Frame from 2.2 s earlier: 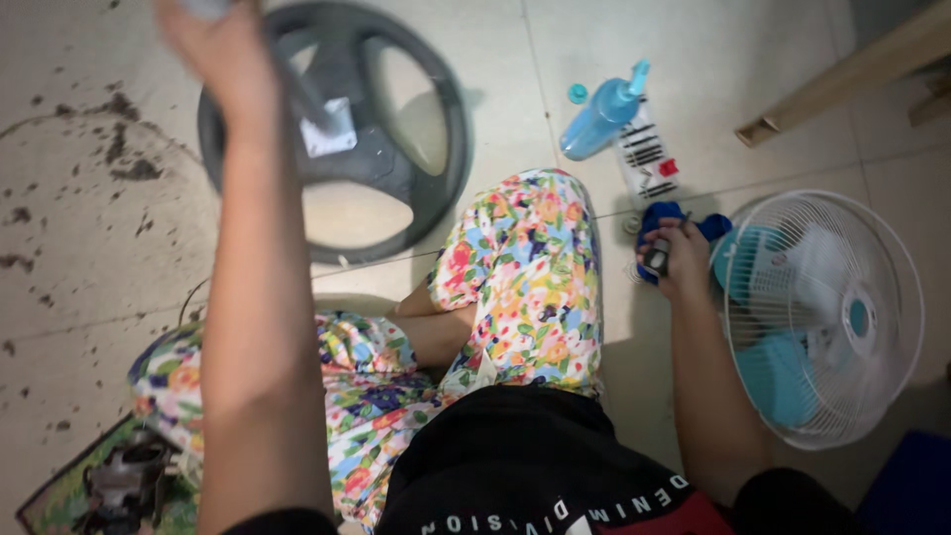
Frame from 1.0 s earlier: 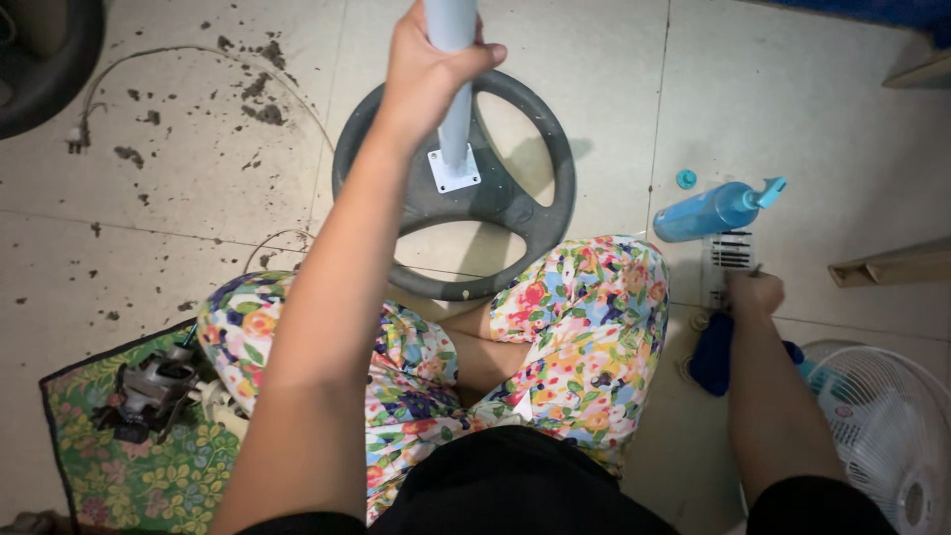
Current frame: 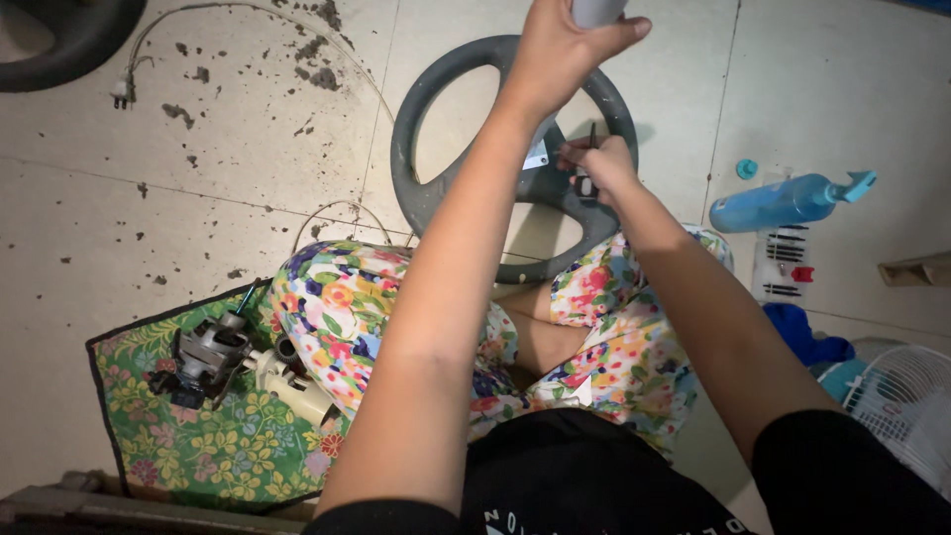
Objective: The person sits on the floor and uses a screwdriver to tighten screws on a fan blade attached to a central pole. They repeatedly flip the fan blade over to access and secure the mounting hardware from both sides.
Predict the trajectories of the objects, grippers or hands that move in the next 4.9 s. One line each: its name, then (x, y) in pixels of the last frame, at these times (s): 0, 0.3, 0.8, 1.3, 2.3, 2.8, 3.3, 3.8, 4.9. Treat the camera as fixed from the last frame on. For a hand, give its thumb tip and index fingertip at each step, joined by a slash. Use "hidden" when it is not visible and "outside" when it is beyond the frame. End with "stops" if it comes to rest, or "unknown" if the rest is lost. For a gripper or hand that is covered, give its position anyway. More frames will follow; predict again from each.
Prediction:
black and gray stubby screwdriver: (587, 175) (580, 175) (574, 173) (582, 178) (594, 141) (579, 140) (577, 142) (572, 144) (580, 148)
left hand: (641, 26)/(620, 12) (522, 161)/(491, 89) (485, 204)/(459, 150) (485, 203)/(459, 149) (527, 170)/(547, 176) (531, 176)/(545, 179) stops
right hand: (565, 149)/(563, 151) (555, 155)/(558, 156) (545, 158)/(549, 158) (554, 149)/(558, 155) (579, 156)/(585, 126) (574, 156)/(575, 123) (567, 158)/(566, 122) (582, 162)/(564, 132) (567, 153)/(601, 141)

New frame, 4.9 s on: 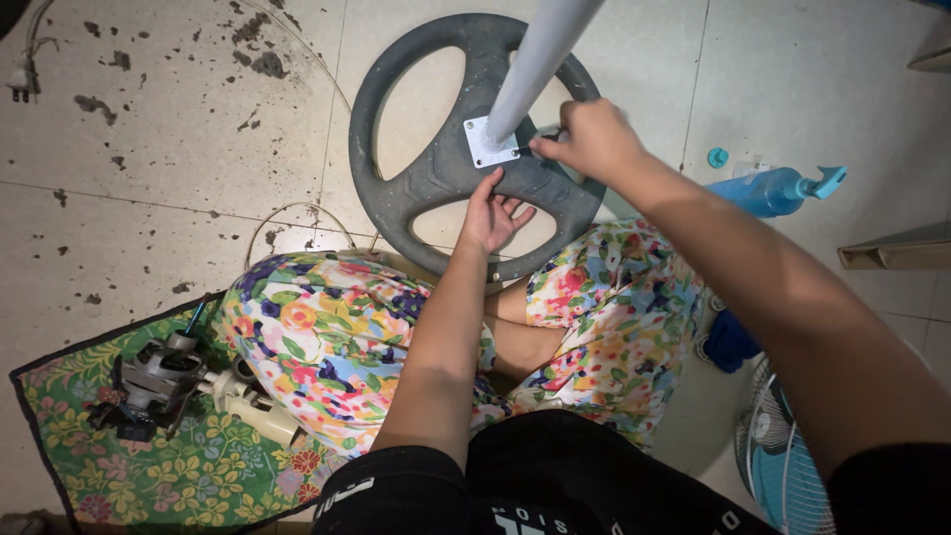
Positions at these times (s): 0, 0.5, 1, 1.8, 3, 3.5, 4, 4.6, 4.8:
black and gray stubby screwdriver: (547, 143) (549, 132) (590, 159) (558, 193) (546, 197) stops
left hand: (497, 171)/(511, 173) (496, 171)/(507, 171) (498, 179)/(505, 170) (495, 179)/(510, 165) (470, 175)/(499, 155) (493, 160)/(531, 156) (488, 158)/(524, 153) (479, 172)/(508, 156) (478, 172)/(506, 157)
right hand: (533, 148)/(570, 134) (545, 150)/(547, 114) (574, 140)/(572, 131) (556, 146)/(550, 148) (548, 148)/(543, 150) stops

